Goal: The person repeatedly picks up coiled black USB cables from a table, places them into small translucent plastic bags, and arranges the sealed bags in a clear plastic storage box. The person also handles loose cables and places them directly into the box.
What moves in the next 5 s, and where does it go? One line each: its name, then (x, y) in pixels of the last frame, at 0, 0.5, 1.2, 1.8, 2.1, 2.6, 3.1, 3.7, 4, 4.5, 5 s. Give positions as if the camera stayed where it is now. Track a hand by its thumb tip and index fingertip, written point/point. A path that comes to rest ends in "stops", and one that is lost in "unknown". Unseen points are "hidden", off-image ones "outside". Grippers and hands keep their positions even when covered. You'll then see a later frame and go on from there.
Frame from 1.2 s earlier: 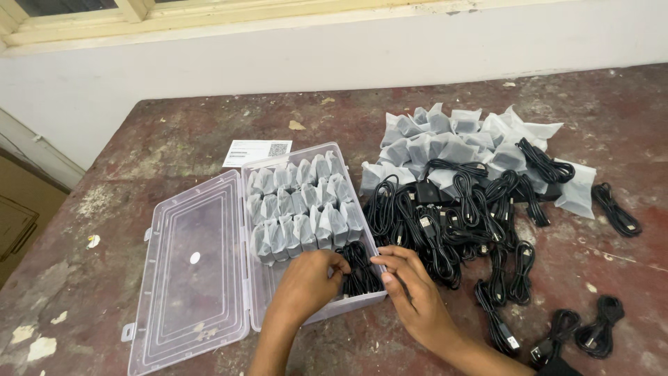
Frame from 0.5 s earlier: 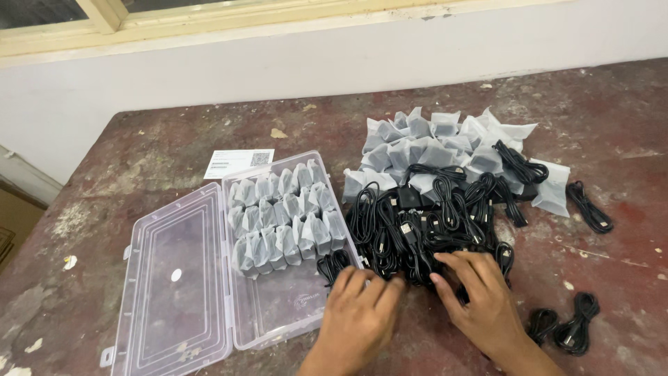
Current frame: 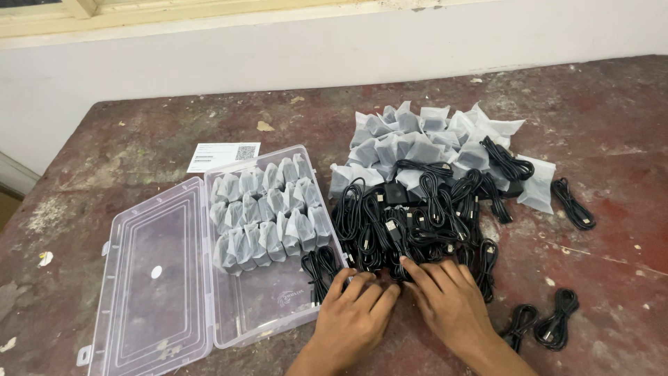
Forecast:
coiled black USB cable: (399, 275) (405, 281) (334, 268) (292, 279) (287, 272) (282, 299) (295, 289) (304, 284) stops
left hand: (388, 305)/(394, 285) (386, 299)/(392, 278) (344, 281)/(330, 257) (300, 266)/(286, 248) (286, 254)/(274, 245) (289, 296)/(283, 274) (300, 299)/(287, 272) (307, 308)/(297, 282) (309, 295)/(296, 284) (323, 293)/(316, 280) (353, 283)/(361, 267)
right hand: (408, 288)/(405, 257) (420, 288)/(425, 268) (352, 266)/(351, 238) (317, 257)/(316, 247) (302, 292)/(302, 260) (299, 290)/(286, 274) (336, 279)/(331, 265) (352, 318)/(343, 290) (352, 322)/(342, 292) (352, 327)/(343, 295) (376, 325)/(368, 296)

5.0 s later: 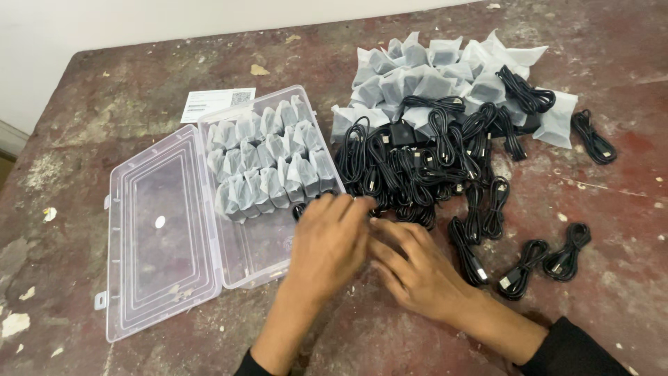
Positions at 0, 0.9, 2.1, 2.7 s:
coiled black USB cable: (415, 214) (434, 204) (422, 207) (412, 205)
left hand: (358, 224)/(366, 207) (424, 241)/(417, 202) (418, 239)/(409, 200) (400, 233)/(395, 200)
right hand: (382, 265)/(373, 237) (446, 211)/(449, 188) (437, 222)/(432, 205) (420, 229)/(418, 203)

